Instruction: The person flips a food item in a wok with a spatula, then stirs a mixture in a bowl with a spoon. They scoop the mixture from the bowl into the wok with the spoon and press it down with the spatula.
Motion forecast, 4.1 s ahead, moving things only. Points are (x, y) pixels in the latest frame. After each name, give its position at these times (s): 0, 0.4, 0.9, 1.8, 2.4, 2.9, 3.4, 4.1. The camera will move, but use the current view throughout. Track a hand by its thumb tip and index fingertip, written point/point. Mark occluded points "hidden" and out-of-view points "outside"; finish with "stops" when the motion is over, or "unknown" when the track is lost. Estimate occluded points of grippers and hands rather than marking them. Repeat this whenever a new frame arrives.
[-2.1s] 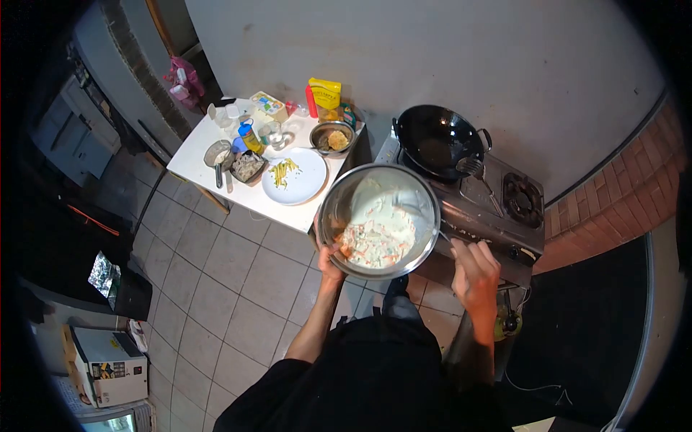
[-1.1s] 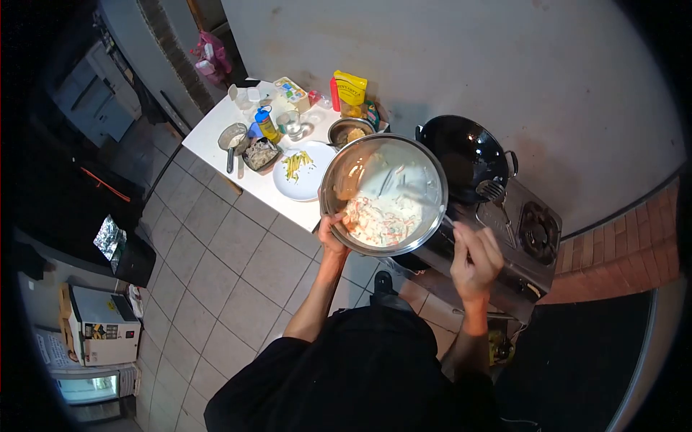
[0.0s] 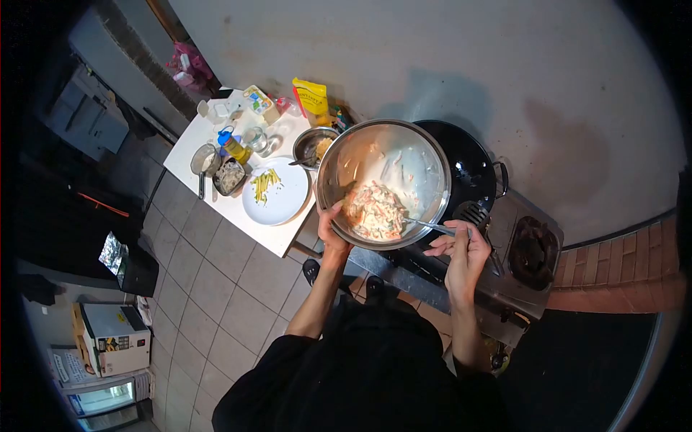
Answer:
large steel mixing bowl of batter: (384, 185) (388, 178) (397, 178) (401, 178) (392, 175) (383, 173) (383, 175) (367, 177)
metal spoon: (423, 224) (418, 208) (449, 195) (416, 208) (394, 222) (432, 213) (388, 216) (426, 200)
left hand: (328, 203)/(335, 184) (329, 194)/(339, 175) (342, 195)/(347, 176) (339, 201)/(349, 185) (334, 202)/(342, 188) (329, 211)/(340, 203) (337, 206)/(339, 206) (319, 216)/(329, 203)
right hand: (461, 223)/(445, 222) (466, 205)/(449, 205) (486, 201)/(476, 197) (452, 221)/(445, 212) (431, 242)/(421, 230) (464, 219)/(454, 219) (422, 226)/(416, 215) (450, 222)/(449, 209)

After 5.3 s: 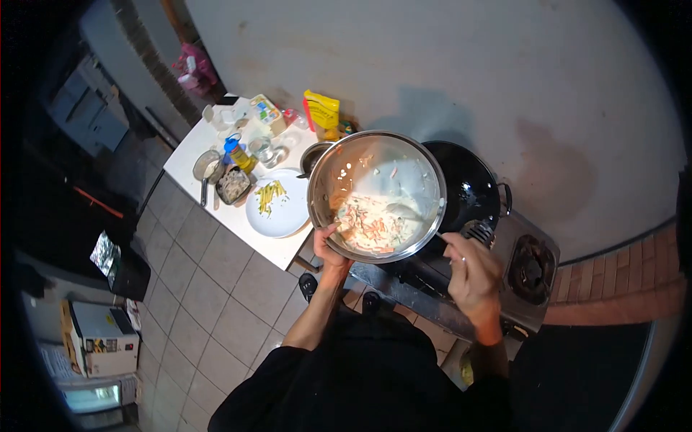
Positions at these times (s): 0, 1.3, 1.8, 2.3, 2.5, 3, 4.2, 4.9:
large steel mixing bowl of batter: (377, 197) (424, 193) (419, 176) (412, 176) (412, 178) (408, 187) (397, 193) (403, 197)
metal spoon: (425, 224) (461, 211) (461, 186) (470, 200) (448, 211) (439, 213) (431, 217) (459, 215)
left hand: (323, 223)/(344, 213) (371, 205)/(387, 198) (369, 189)/(386, 178) (360, 192)/(371, 176) (360, 194)/(373, 178) (353, 203)/(370, 189) (343, 217)/(358, 205) (367, 224)/(362, 218)
right hand: (451, 248)/(450, 235) (505, 207)/(487, 210) (499, 185)/(485, 188) (495, 197)/(488, 201) (479, 201)/(466, 208) (464, 218)/(462, 213) (474, 203)/(459, 211) (488, 214)/(483, 216)

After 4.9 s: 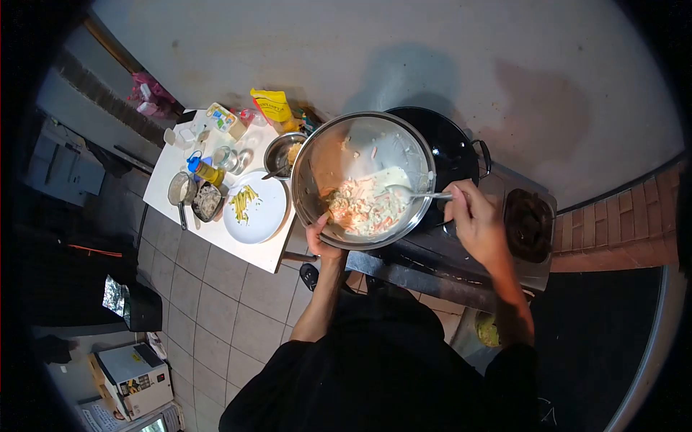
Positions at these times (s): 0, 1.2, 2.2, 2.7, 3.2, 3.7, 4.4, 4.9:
metal spoon: (421, 195) (425, 189) (432, 193) (429, 191) (418, 191) (425, 199) (397, 203) (422, 186)
left hand: (330, 218)/(324, 213) (314, 212)/(318, 193) (322, 211)/(319, 190) (319, 215)/(325, 198) (317, 215)/(319, 197) (325, 231)/(322, 219) (316, 223)/(323, 202) (319, 216)/(328, 194)
right hand: (455, 188)/(450, 191) (473, 167)/(458, 180) (458, 174)/(450, 184) (478, 173)/(460, 183) (458, 199)/(452, 191) (456, 186)/(450, 190) (448, 179)/(431, 191) (476, 162)/(456, 175)

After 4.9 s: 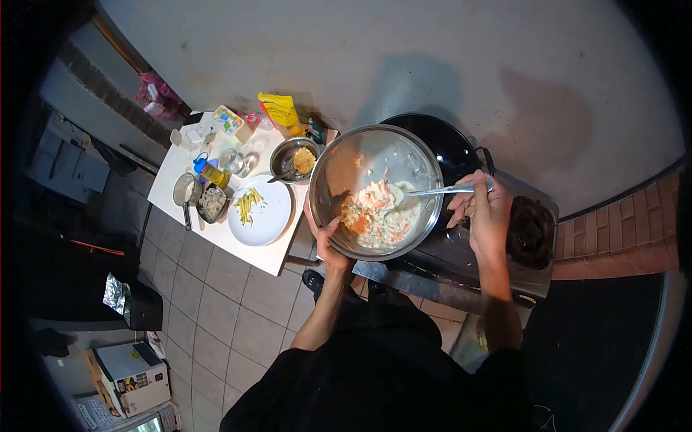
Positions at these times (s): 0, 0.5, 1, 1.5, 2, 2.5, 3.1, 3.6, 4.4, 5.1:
large steel mixing bowl of batter: (376, 192) (390, 141) (389, 119) (384, 127) (388, 126) (405, 131) (412, 137) stops
metal spoon: (426, 192) (480, 151) (481, 163) (465, 156) (491, 146) (461, 126) (443, 159) (454, 148) (460, 141) (460, 160)
left hand: (324, 220)/(334, 199) (343, 157)/(338, 138) (355, 133)/(329, 116) (349, 145)/(325, 126) (354, 143)/(329, 122) (369, 144)/(348, 120) (375, 148)/(358, 124) (374, 150)/(356, 127) (373, 153)/(356, 130) (370, 155)/(351, 128)
right hand: (478, 169)/(459, 182) (530, 141)/(516, 144) (512, 146)/(501, 155) (478, 146)/(475, 148) (528, 144)/(515, 145) (490, 126)/(480, 129) (475, 138)/(464, 149) (493, 134)/(479, 140) (500, 129)/(489, 136) (495, 139)/(484, 147)

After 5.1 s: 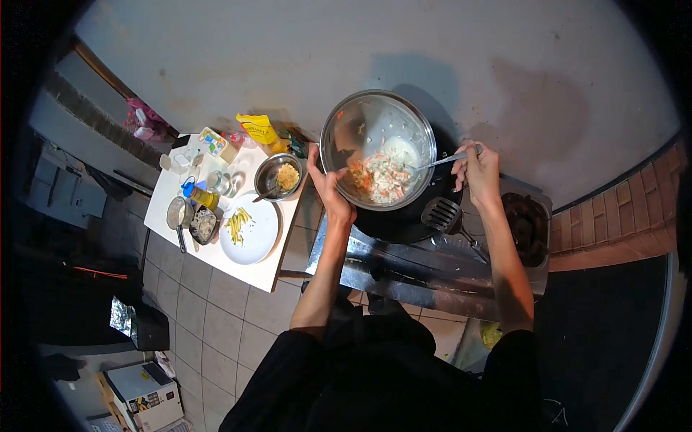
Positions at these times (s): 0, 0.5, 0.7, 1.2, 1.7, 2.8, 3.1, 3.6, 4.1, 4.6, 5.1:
large steel mixing bowl of batter: (378, 150) (375, 152) (369, 150) (333, 144) (333, 145) (336, 146) (338, 146) (345, 146) (344, 147) (342, 154) (361, 170)
metal spoon: (434, 164) (431, 145) (445, 136) (461, 158) (439, 161) (441, 169) (442, 168) (444, 165) (443, 173) (480, 155) (451, 166)
left hand: (338, 170)/(320, 144) (336, 174)/(317, 148) (331, 172)/(312, 149) (296, 171)/(288, 156) (294, 174)/(281, 156) (294, 174)/(286, 155) (295, 173)/(295, 157) (300, 172)/(308, 156) (302, 174)/(302, 157) (297, 182)/(302, 164) (316, 197)/(306, 170)
right hand: (469, 138)/(458, 149) (479, 125)/(465, 134) (495, 120)/(482, 127) (501, 140)/(489, 148) (453, 148)/(449, 151) (464, 144)/(460, 156) (464, 146)/(461, 156) (467, 145)/(463, 156) (466, 152)/(462, 162) (528, 148)/(514, 153) (518, 161)/(499, 163)

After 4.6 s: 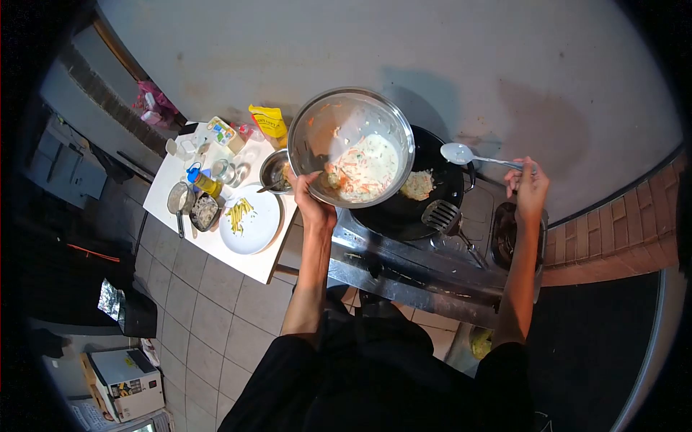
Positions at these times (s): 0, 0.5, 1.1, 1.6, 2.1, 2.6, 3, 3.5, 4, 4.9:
large steel mixing bowl of batter: (351, 148) (369, 163) (390, 205) (440, 244) (508, 268) (527, 239) (528, 233) (537, 230) stops
metal spoon: (481, 159) (455, 162) (433, 242) (465, 298) (524, 301) (543, 262) (542, 255) (550, 222) stops
left hand: (306, 170)/(312, 154) (324, 186)/(315, 161) (341, 220)/(336, 182) (381, 240)/(400, 231) (468, 255)/(479, 247) (499, 225)/(495, 226) (505, 216)/(495, 220) (511, 219)/(505, 209) (395, 212)/(402, 214) (332, 167)/(332, 167)
right hand: (527, 154)/(514, 159) (517, 158)/(500, 161) (486, 238)/(467, 243) (507, 305)/(495, 303) (531, 294)/(515, 294) (545, 260)/(537, 263) (542, 251)/(537, 253) (540, 271)/(538, 280) (471, 263)/(475, 248) (475, 268)/(481, 264)

